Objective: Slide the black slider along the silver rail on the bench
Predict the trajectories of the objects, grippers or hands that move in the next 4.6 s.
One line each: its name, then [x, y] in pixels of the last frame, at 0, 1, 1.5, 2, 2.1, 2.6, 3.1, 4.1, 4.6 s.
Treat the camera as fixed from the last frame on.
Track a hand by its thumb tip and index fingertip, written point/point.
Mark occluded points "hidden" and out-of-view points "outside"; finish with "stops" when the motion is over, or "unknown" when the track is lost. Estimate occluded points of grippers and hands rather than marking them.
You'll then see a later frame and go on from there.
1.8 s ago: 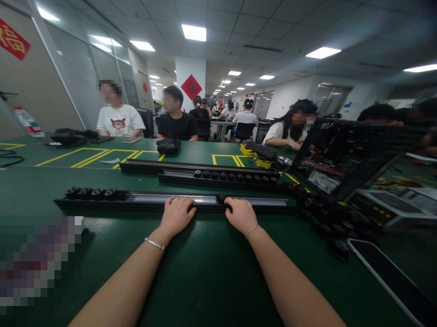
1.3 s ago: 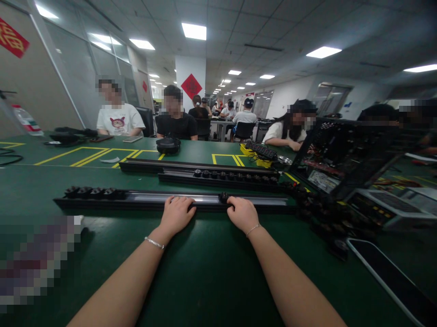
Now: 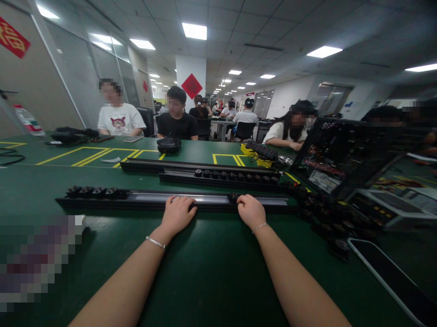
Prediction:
black slider with knob: [233, 198] [235, 195] [238, 195] [242, 196] [243, 195] [246, 195] [248, 196] [252, 195] [253, 196]
right hand: [243, 203]/[236, 204] [230, 198]/[231, 194] [235, 198]/[237, 191] [239, 198]/[240, 190] [239, 198]/[242, 189] [243, 198]/[246, 189] [245, 198]/[248, 189] [248, 199]/[251, 192] [250, 199]/[252, 191]

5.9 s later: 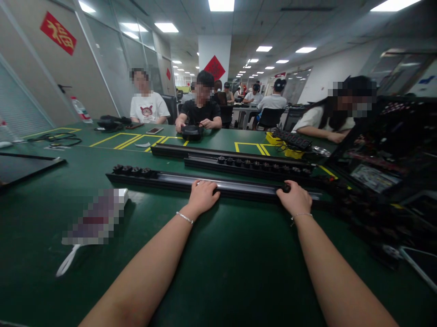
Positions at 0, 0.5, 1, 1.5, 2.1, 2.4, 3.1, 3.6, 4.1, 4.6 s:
black slider with knob: [287, 188] [288, 189] [290, 190] [293, 191] [296, 191] [298, 191] [301, 191] [305, 192] [307, 192] [310, 193]
right hand: [280, 190]/[285, 183] [283, 190]/[289, 181] [285, 191]/[287, 183] [288, 191]/[291, 184] [291, 192]/[294, 184] [293, 193]/[295, 185] [297, 194]/[299, 184] [299, 193]/[305, 187] [301, 194]/[306, 187] [303, 194]/[310, 187]

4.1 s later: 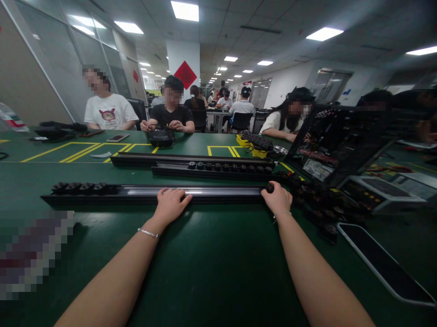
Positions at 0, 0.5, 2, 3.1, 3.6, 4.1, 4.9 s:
black slider with knob: [270, 188] [273, 188] [287, 188] [302, 190] [313, 190] hidden hidden
right hand: [265, 190]/[269, 183] [267, 190]/[272, 183] [280, 190]/[287, 183] [296, 191]/[301, 186] [307, 192]/[330, 187] unknown

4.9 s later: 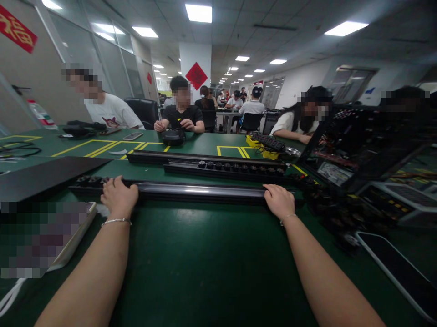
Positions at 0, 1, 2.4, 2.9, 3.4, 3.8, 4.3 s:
black slider with knob: [127, 184] [139, 183] [146, 185] [150, 184] [154, 185] [156, 185] [165, 185]
left hand: [134, 184]/[121, 177] [145, 183]/[141, 180] [154, 183]/[146, 179] [157, 185]/[150, 179] [160, 186]/[155, 179] [161, 186]/[157, 179] [169, 188]/[166, 180]

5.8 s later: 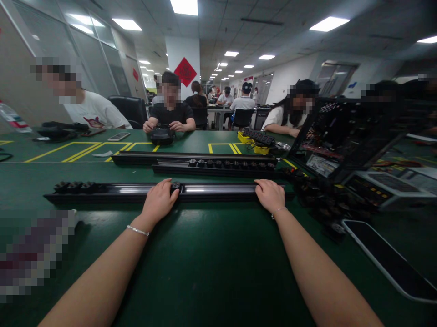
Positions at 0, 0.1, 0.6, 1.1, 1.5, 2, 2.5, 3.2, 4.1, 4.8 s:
black slider with knob: [175, 187] [176, 187] [178, 187] [185, 188] [189, 188] [195, 188] [196, 188] [199, 188] [201, 187] [209, 188]
left hand: [177, 190]/[173, 185] [177, 190]/[174, 185] [179, 191]/[176, 186] [181, 191]/[180, 186] [185, 194]/[183, 190] [189, 199]/[189, 188] [189, 199]/[190, 188] [190, 200]/[193, 188] [190, 201]/[192, 189] [189, 201]/[191, 191]
right hand: [259, 186]/[254, 182] [259, 186]/[254, 182] [258, 186]/[254, 183] [259, 186]/[255, 182] [259, 186]/[254, 182] [259, 186]/[255, 182] [259, 186]/[255, 182] [214, 201]/[207, 190] [214, 202]/[206, 192] [221, 200]/[213, 192]

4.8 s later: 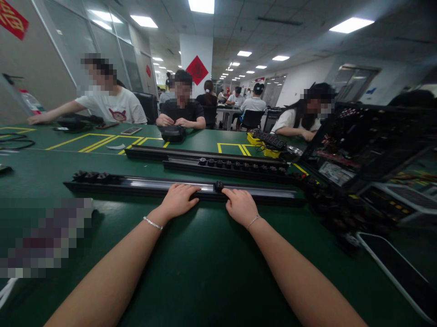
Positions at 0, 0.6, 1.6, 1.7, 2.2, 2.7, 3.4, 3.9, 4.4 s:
black slider with knob: [218, 187] [219, 187] [225, 186] [225, 186] [228, 187] [230, 187] [235, 188] [237, 188] [239, 188]
right hand: [230, 200]/[222, 192] [230, 200]/[222, 192] [235, 198]/[228, 192] [235, 198]/[228, 193] [237, 198]/[231, 193] [239, 198]/[234, 193] [245, 196]/[238, 194] [247, 195]/[241, 194] [249, 194]/[243, 195]

